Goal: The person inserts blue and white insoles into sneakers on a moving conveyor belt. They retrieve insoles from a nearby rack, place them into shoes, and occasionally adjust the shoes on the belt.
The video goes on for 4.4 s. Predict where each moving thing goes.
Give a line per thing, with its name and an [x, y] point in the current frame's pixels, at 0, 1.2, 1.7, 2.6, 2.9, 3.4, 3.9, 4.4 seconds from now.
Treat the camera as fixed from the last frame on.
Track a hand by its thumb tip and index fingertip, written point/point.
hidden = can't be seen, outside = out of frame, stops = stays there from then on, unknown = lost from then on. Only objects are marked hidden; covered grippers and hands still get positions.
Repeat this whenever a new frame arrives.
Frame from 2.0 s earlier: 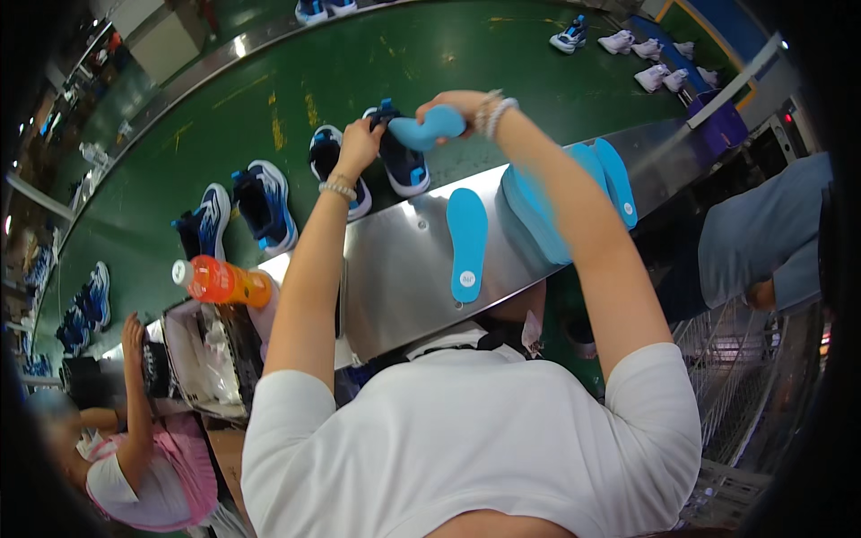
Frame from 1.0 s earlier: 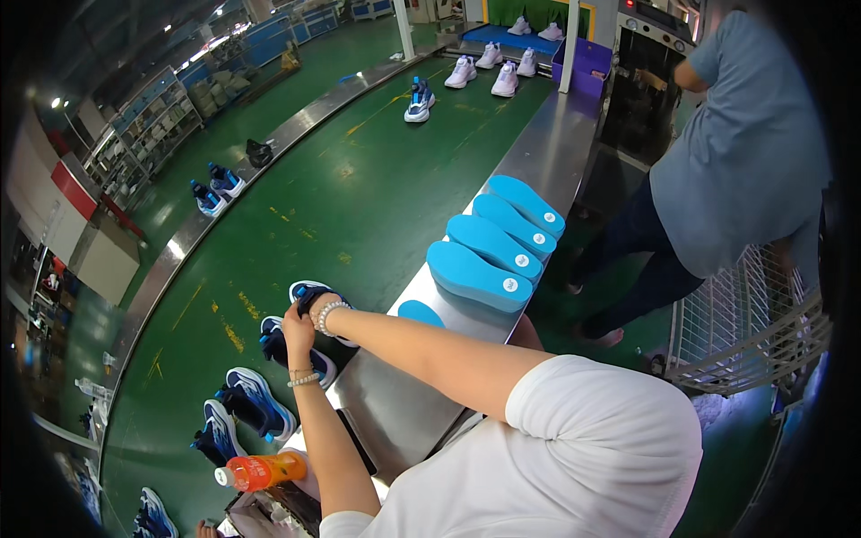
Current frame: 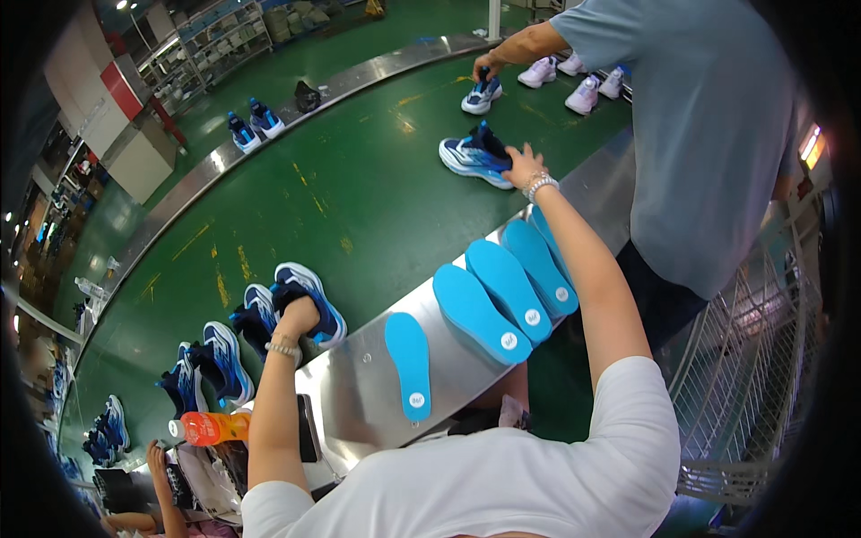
navy and blue sneaker: [311, 301] [277, 312] stops
navy and blue sneaker: [476, 157] [365, 266] [359, 279] [349, 271] [352, 268] [367, 267] [356, 260] [347, 274]
blue insole: [479, 312] [474, 291] [375, 260] hidden hidden hidden hidden hidden
left hand: [314, 312]/[313, 313] [362, 239]/[347, 220] [345, 243]/[341, 252] [332, 264]/[331, 254] [334, 263]/[334, 250] [361, 259]/[361, 252] [358, 242]/[354, 239] [353, 285]/[348, 285]
right hand: [507, 176]/[509, 151] [493, 321]/[494, 278] [402, 271]/[406, 263] [337, 264]/[339, 260] [339, 264]/[340, 261] [538, 243]/[540, 232] [531, 267]/[534, 252] [541, 259]/[537, 252]

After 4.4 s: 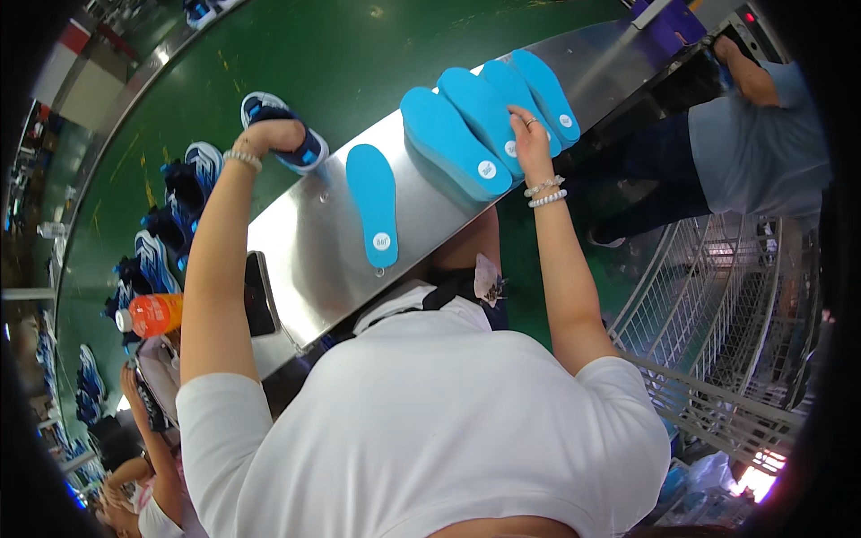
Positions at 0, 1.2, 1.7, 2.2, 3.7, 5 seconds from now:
navy and blue sneaker: [285, 132] [257, 148] stops
navy and blue sneaker: hidden outside [384, 54] [339, 94] [317, 101] [308, 123]
blue insole: [479, 114] [479, 114] [478, 100] [416, 70] hidden hidden
left hand: [295, 146]/[289, 146] [508, 25]/[507, 10] [379, 84]/[371, 78] [331, 79]/[316, 60] [299, 98]/[299, 87] [312, 120]/[310, 119]
right hand: [514, 116]/[508, 110] [479, 147]/[507, 122] [478, 141]/[501, 103] [424, 80]/[425, 78] [303, 102]/[309, 102] [430, 196]/[431, 193]

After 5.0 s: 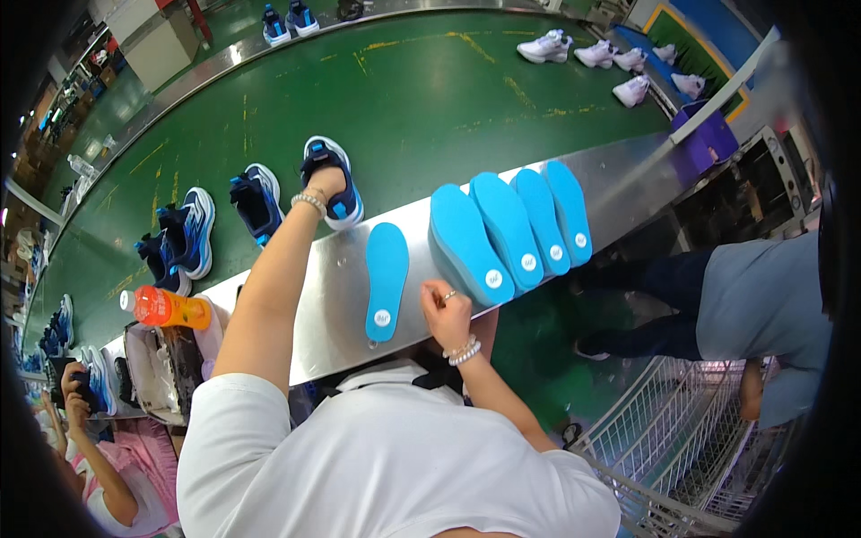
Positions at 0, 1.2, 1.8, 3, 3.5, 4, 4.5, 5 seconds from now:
navy and blue sneaker: [332, 182] [296, 197] stops
blue insole: [386, 280] [368, 278] [377, 271] [543, 211] [523, 213] [519, 223] [530, 222] [540, 214]
stack of blue insoles: [468, 245] [468, 245] [468, 245] [468, 245] [487, 236] [484, 237] [496, 233] [504, 232]
stack of blue insoles: [507, 230] [507, 230] [507, 230] [507, 230] [521, 220] [519, 229] [530, 228] [541, 221]
stack of blue insoles: [569, 211] [569, 211] [569, 211] [569, 211] [569, 211] [569, 211] [569, 211] [582, 198]
left hand: [338, 179]/[336, 177] [357, 265]/[345, 235] [357, 254]/[358, 243] [449, 272]/[436, 247] [482, 243]/[479, 234] [475, 250]/[480, 238] [483, 251]/[483, 236] [490, 253]/[483, 231]
right hand: [424, 290]/[426, 287] [384, 305]/[386, 288] [379, 305]/[380, 293] [559, 227]/[556, 240] [531, 238]/[539, 237] [520, 249]/[528, 240] [528, 255]/[533, 245] [584, 225]/[601, 223]

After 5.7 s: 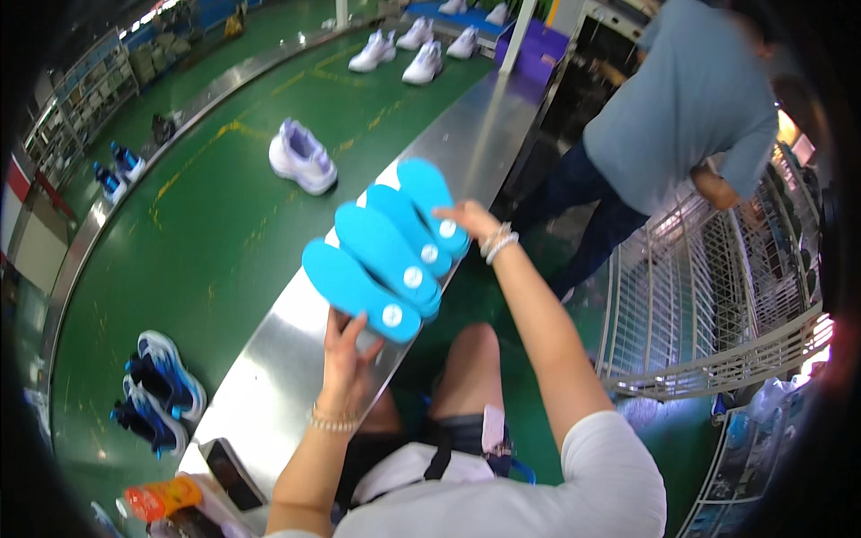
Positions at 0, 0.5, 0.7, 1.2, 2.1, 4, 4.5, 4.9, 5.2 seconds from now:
stack of blue insoles: [359, 291] [357, 291] [356, 291] [356, 291] hidden [376, 342] [422, 286] [570, 260] [694, 331]
stack of blue insoles: [387, 258] [387, 258] [387, 258] [387, 258] [387, 258] [412, 315] [469, 279] [621, 259] [731, 346]
stack of blue insoles: [410, 229] [410, 229] [410, 229] [406, 214] [332, 313] [331, 351] [354, 304] [512, 247] [681, 290]
stack of blue insoles: [433, 203] [345, 308] [319, 339] [317, 363] [264, 335] [293, 323] [398, 346] [539, 301] [688, 331]
left hand: [363, 316]/[353, 294] [360, 329]/[345, 291] [309, 341]/[321, 314] [306, 358]/[312, 347] [289, 350]/[295, 321] [302, 347]/[331, 341] [370, 307]/[381, 297] [532, 215]/[535, 225] [701, 282]/[694, 298]
right hand: [435, 215]/[445, 222] [404, 337]/[399, 301] [424, 225]/[424, 229] [400, 225]/[421, 225] [339, 317]/[340, 304] [414, 332]/[426, 317] [481, 290]/[481, 279] [625, 275]/[620, 269] [737, 353]/[723, 359]

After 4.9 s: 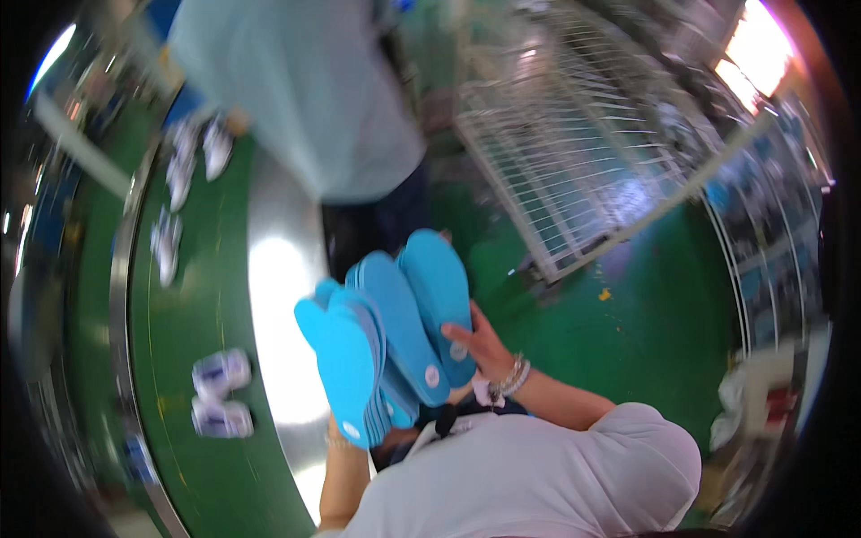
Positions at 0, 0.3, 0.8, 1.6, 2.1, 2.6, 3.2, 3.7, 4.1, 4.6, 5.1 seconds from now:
stack of blue insoles: [402, 327] [579, 268] [718, 306] [758, 223] [751, 180] [741, 153] [744, 133] [734, 109] [746, 95] [778, 113] [766, 117]
stack of blue insoles: [440, 301] [621, 266] [731, 328] [778, 234] [769, 186] [763, 160] [774, 132] [779, 127] [779, 117] stops
stack of blue insoles: [351, 369] [535, 263] [711, 273] [747, 193] [740, 154] [735, 139] [724, 100] [717, 77] [723, 79] stops
stack of blue insoles: [394, 397] [549, 314] [704, 298] [753, 214] [746, 168] [732, 134] [729, 110] [723, 88] [727, 88] stops
left hand: [340, 350]/[354, 335] [546, 246]/[552, 251] [714, 259]/[711, 273] [752, 197]/[752, 204] [745, 158]/[743, 164] [736, 134]/[735, 140] [729, 105]/[730, 112] [727, 93]/[730, 100] unknown
right hand: [444, 332]/[448, 302] [632, 283]/[627, 273] [737, 323]/[725, 335] [785, 231]/[774, 240] [774, 184]/[769, 188] [766, 161]/[765, 160] [772, 129]/[774, 130] [782, 122]/[783, 129] [748, 97]/[755, 97] [780, 104]/[779, 109] [767, 101]/[768, 115]

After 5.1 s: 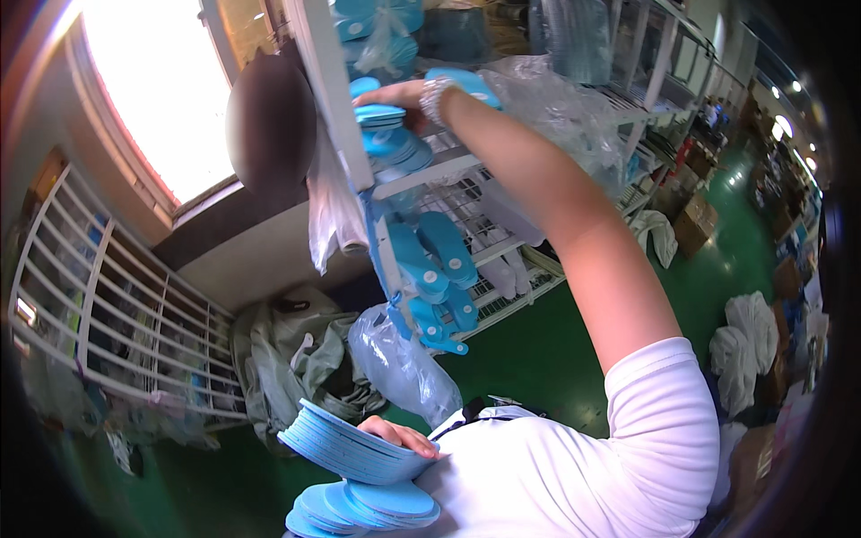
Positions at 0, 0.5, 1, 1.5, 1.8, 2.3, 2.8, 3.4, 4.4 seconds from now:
stack of blue insoles: [362, 510] [437, 430] [648, 263] [671, 213] [697, 161] [592, 89] [587, 94] hidden [611, 78]
stack of blue insoles: [354, 443] [424, 341] [635, 224] [654, 191] [663, 152] [670, 170] [673, 161] [678, 108] [621, 89]
left hand: [366, 460]/[390, 448] [438, 387]/[484, 370] [631, 267]/[649, 272] [654, 207]/[657, 221] [667, 154]/[662, 158] [683, 175]/[660, 170] [683, 162]/[664, 161] [684, 99]/[670, 98] [620, 94]/[601, 72]
right hand: [349, 103]/[377, 114] [589, 419]/[542, 341] [671, 246]/[668, 222] [692, 196]/[694, 196] [708, 145]/[705, 145] [596, 61]/[585, 60] [589, 67]/[578, 61] [648, 73]/[628, 67] [630, 78]/[620, 78]

